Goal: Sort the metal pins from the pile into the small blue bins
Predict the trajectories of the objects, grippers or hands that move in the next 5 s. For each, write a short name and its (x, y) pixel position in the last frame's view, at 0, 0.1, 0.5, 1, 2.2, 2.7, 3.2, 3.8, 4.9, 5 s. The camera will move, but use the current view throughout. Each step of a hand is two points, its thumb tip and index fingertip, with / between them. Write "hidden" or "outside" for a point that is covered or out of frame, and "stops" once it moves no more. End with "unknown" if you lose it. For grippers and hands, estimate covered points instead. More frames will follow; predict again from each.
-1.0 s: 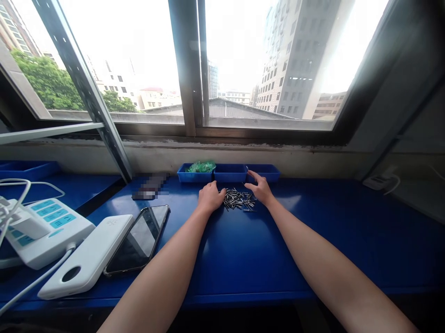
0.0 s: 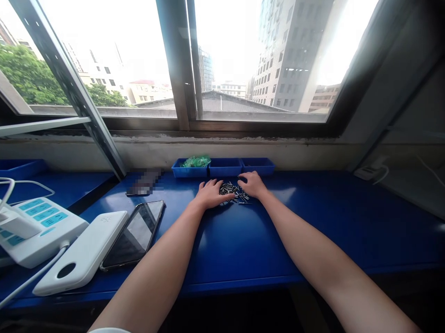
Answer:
left hand: (233, 194)/(223, 182) (234, 195)/(224, 182) (235, 197)/(225, 182) (236, 202)/(229, 181) (235, 205)/(232, 181) (238, 202)/(231, 180) (239, 199)/(228, 179) (237, 198)/(227, 182) (225, 180)/(227, 182) (224, 180)/(226, 183)
right hand: (239, 180)/(238, 177) (237, 182)/(237, 178) (233, 182)/(230, 186) (223, 185)/(223, 186) (220, 184)/(224, 184) (222, 173)/(223, 181) (238, 179)/(236, 178) (235, 181)/(236, 184) (229, 175)/(230, 183) (229, 177)/(229, 180)

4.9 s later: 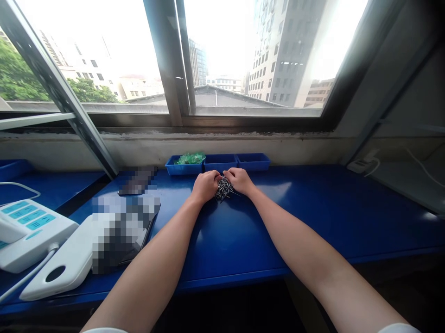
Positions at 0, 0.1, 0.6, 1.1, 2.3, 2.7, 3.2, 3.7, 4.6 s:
small metal pin: (222, 175) (223, 174) (243, 156) hidden hidden hidden hidden hidden hidden
small metal pin: hidden hidden hidden hidden hidden (223, 176) (224, 175) (240, 160) hidden
left hand: (219, 176)/(222, 179) (219, 176)/(221, 179) (216, 174)/(215, 171) (214, 178)/(212, 175) (221, 181)/(218, 178) (221, 178)/(223, 178) (218, 176)/(220, 181) (214, 176)/(213, 173) (218, 179)/(216, 177)
right hand: (223, 172)/(224, 179) (224, 174)/(224, 176) (243, 166)/(242, 159) (246, 173)/(249, 162) (231, 179)/(230, 181) (225, 175)/(224, 180) (225, 177)/(225, 176) (242, 170)/(241, 161) (242, 171)/(244, 163)

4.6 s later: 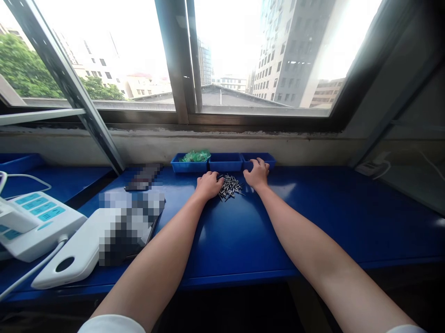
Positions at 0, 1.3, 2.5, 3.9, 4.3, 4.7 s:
small metal pin: hidden hidden hidden (228, 171) (244, 159) hidden
right hand: (247, 170)/(249, 162) (234, 179)/(233, 180) (231, 177)/(231, 180) (230, 173)/(228, 171) (244, 167)/(243, 160) (246, 172)/(253, 159)

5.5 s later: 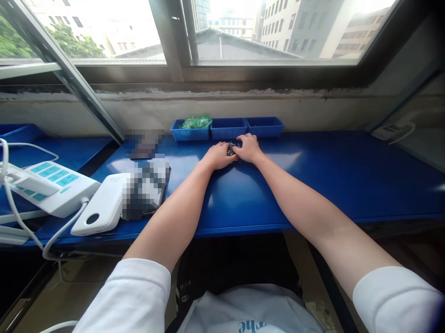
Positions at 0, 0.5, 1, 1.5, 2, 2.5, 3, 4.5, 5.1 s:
small metal pin: hidden hidden (234, 145) (236, 141) (234, 136) (252, 124) hidden hidden hidden
left hand: (239, 156)/(232, 149) (237, 154)/(234, 150) (238, 154)/(235, 148) (237, 147)/(235, 141) (230, 139)/(233, 141) (238, 147)/(229, 138) (239, 157)/(231, 145) (239, 157)/(235, 150) (238, 157)/(232, 149)
right hand: (235, 147)/(236, 141) (235, 148)/(234, 148) (234, 148)/(233, 149) (241, 137)/(238, 143) (235, 135)/(235, 139) (254, 131)/(252, 124) (253, 138)/(258, 125) (232, 146)/(231, 149) (230, 145)/(231, 148)

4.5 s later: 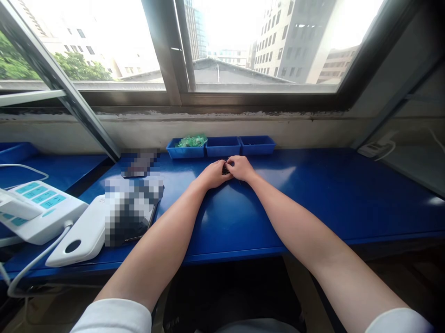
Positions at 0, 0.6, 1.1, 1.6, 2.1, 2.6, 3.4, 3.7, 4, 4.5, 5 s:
small metal pin: hidden hidden (226, 159) (224, 157) (225, 157) (255, 137) hidden hidden hidden hidden hidden
left hand: (233, 175)/(229, 168) (233, 175)/(227, 167) (229, 163)/(227, 159) (222, 159)/(225, 162) (225, 158)/(227, 160) (223, 162)/(218, 158) (228, 168)/(223, 164) (228, 168)/(225, 165) (228, 168)/(225, 165) (227, 163)/(228, 161) (224, 159)/(225, 164)
right hand: (226, 164)/(226, 167) (225, 163)/(225, 166) (230, 155)/(231, 160) (226, 159)/(226, 158) (229, 158)/(227, 157) (247, 156)/(253, 140) (233, 160)/(236, 148) (228, 164)/(226, 166) (229, 165)/(226, 166) (232, 155)/(230, 162) (226, 156)/(226, 158)

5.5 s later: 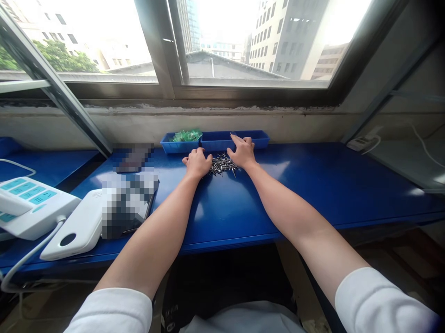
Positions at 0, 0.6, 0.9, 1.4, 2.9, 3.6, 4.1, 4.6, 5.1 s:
small metal pin: hidden hidden hidden (224, 158) (243, 133) hidden hidden hidden hidden
left hand: (211, 154)/(207, 150) (220, 157)/(216, 153) (229, 167)/(222, 156) (229, 170)/(224, 158) (216, 155)/(216, 151) (217, 158)/(217, 156) (219, 158)/(217, 155) (225, 165)/(222, 159) (225, 165)/(223, 160)
right hand: (229, 149)/(231, 135) (225, 152)/(227, 143) (225, 155)/(229, 150) (225, 160)/(226, 162) (241, 147)/(242, 136) (235, 147)/(237, 132) (230, 148)/(230, 137) (223, 160)/(222, 161) (225, 157)/(224, 159)

